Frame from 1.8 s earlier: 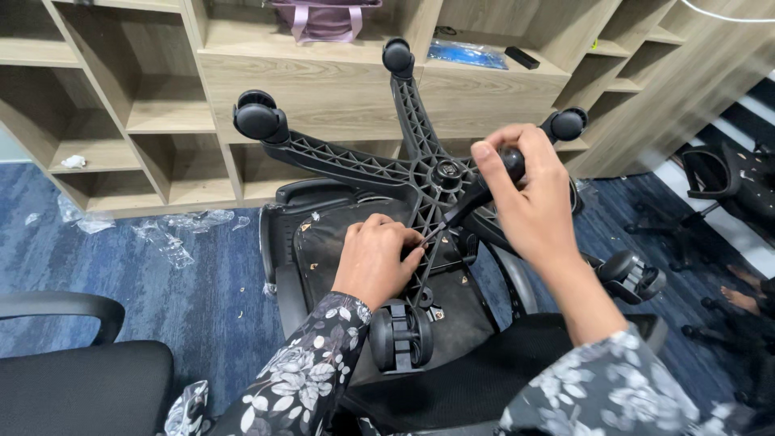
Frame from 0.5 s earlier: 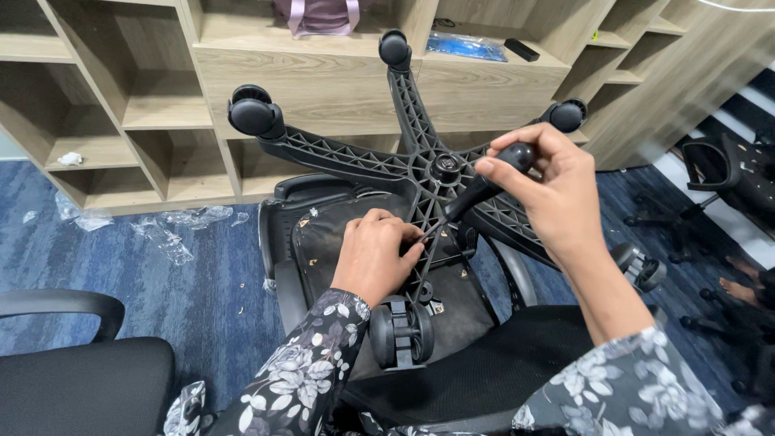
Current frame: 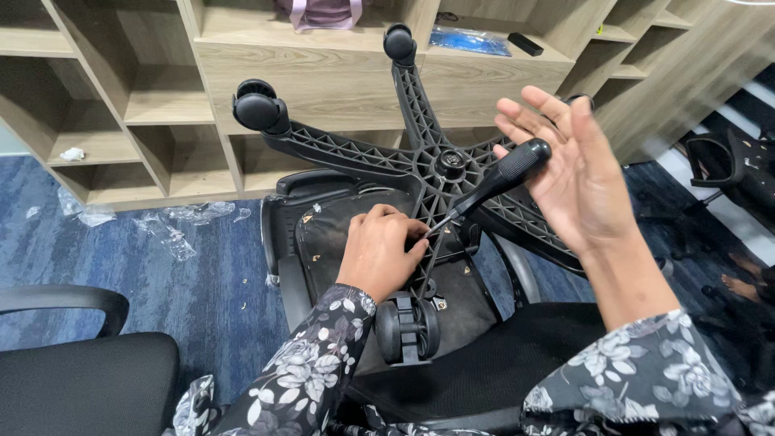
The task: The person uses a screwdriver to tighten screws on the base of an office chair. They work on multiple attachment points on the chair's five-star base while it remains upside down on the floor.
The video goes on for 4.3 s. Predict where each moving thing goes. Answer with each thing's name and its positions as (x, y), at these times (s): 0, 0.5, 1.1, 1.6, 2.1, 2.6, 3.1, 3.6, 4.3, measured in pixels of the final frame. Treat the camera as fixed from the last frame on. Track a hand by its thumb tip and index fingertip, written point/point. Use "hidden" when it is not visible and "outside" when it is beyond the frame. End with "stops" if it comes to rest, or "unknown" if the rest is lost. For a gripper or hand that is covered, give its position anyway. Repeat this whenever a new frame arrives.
black-handled screwdriver: (494, 183) (489, 190) (491, 201) (497, 199) (504, 203) (506, 202) (511, 211) (501, 189) (503, 195)
left hand: (425, 243)/(424, 234) (424, 242)/(425, 225) (423, 243)/(424, 227) (424, 250)/(425, 212) (427, 250)/(416, 204) (426, 249)/(419, 213) (424, 250)/(424, 232) stops
right hand: (584, 104)/(526, 94) (511, 202)/(512, 148) (492, 230)/(509, 158) (500, 222)/(516, 153) (505, 167)/(548, 184) (528, 204)/(508, 180) (526, 180)/(542, 194) (524, 186)/(523, 145) (524, 198)/(519, 165)

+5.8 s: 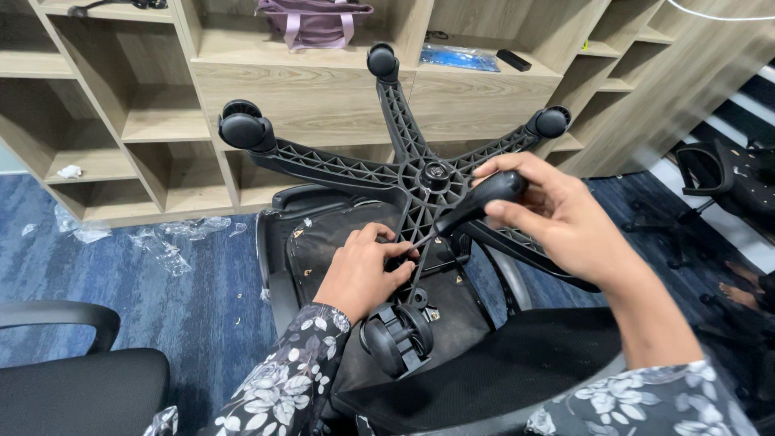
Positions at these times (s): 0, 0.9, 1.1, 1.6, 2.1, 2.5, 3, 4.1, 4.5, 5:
black-handled screwdriver: (472, 206) (473, 201) (475, 202) (471, 196) (480, 199) (479, 201) (488, 207) (461, 212) (452, 217) (448, 208)
left hand: (408, 269)/(415, 255) (412, 270)/(418, 254) (413, 270)/(416, 255) (410, 266)/(412, 249) (413, 268)/(415, 252) (414, 269)/(417, 254) (414, 269)/(419, 255) (402, 264)/(403, 252) (396, 263)/(402, 243) (398, 254)/(397, 244)
right hand: (489, 206)/(478, 174) (473, 155)/(498, 181) (471, 185)/(478, 152) (473, 165)/(494, 181) (508, 196)/(496, 173) (490, 174)/(497, 161) (496, 164)/(513, 188) (466, 210)/(472, 192) (456, 182)/(487, 201) (454, 210)/(480, 192)

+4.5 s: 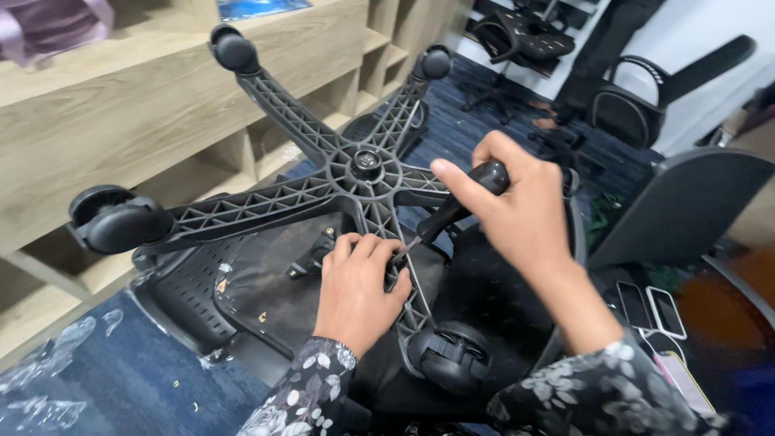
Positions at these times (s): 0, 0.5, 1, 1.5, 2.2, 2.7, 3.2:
black-handled screwdriver: (455, 206) (450, 200) (438, 194) (443, 230) (442, 200) (436, 207) (441, 211)
left hand: (407, 273)/(399, 251) (398, 263)/(392, 253) (392, 257)/(387, 254) (388, 263)/(381, 261) (392, 262)/(385, 257) (389, 270)/(379, 268) (388, 271)/(382, 259)
right hand: (443, 169)/(481, 175) (462, 201)/(474, 170) (449, 203)/(456, 150) (426, 217)/(457, 161) (426, 216)/(444, 164) (429, 193)/(453, 177) (439, 199)/(483, 190)

